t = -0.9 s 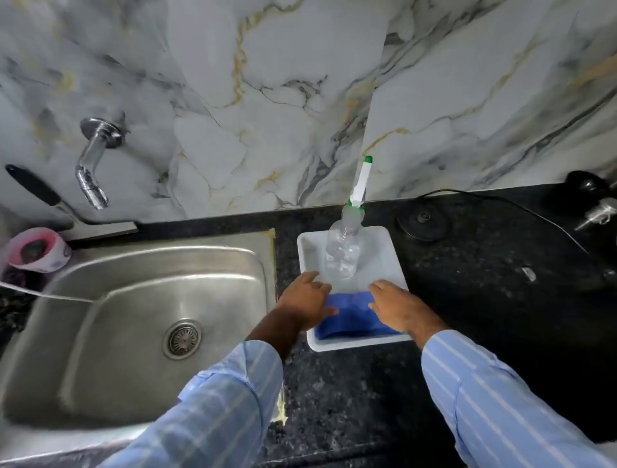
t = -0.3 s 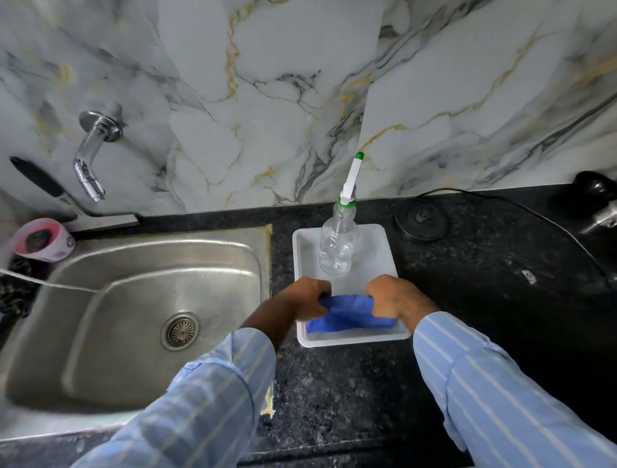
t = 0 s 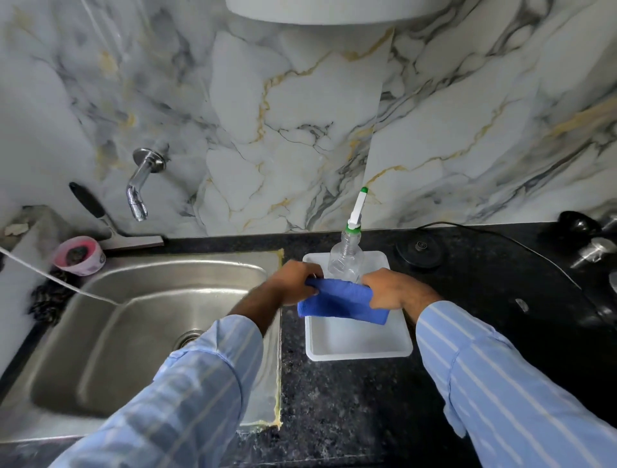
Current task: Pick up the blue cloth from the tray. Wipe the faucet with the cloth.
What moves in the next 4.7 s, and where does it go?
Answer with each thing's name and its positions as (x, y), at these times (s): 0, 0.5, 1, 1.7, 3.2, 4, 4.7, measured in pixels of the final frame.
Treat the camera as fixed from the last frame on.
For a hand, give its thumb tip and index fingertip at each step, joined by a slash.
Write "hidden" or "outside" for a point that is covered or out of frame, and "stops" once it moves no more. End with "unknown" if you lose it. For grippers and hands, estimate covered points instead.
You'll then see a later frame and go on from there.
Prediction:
blue cloth: (342, 300) (251, 216) (146, 164) (164, 166) (159, 176) (146, 202) (160, 174)
left hand: (310, 288)/(316, 280) (208, 210)/(216, 196) (100, 157)/(93, 154) (163, 165)/(156, 173) (154, 170)/(152, 175) (154, 203)/(135, 189) (157, 165)/(152, 172)
right hand: (370, 299)/(368, 291) (292, 216)/(289, 209) (185, 163)/(195, 159) (164, 113)/(166, 95) (166, 100)/(152, 63) stops

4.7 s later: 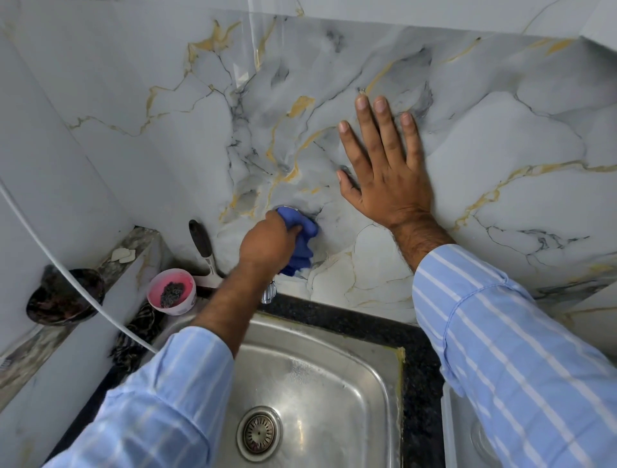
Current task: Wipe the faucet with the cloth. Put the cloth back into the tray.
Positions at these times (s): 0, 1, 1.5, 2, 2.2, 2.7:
blue cloth: (297, 239) (282, 297) (265, 328) (258, 313) (310, 294) (397, 363)
left hand: (297, 228)/(287, 233) (287, 291)/(266, 276) (264, 317)/(249, 313) (271, 317)/(248, 274) (272, 340)/(258, 272) (356, 366)/(347, 339)
right hand: (347, 161)/(354, 116) (348, 159)/(355, 113) (333, 200)/(339, 156) (277, 304)/(280, 291) (331, 260)/(326, 262) (463, 368)/(458, 337)

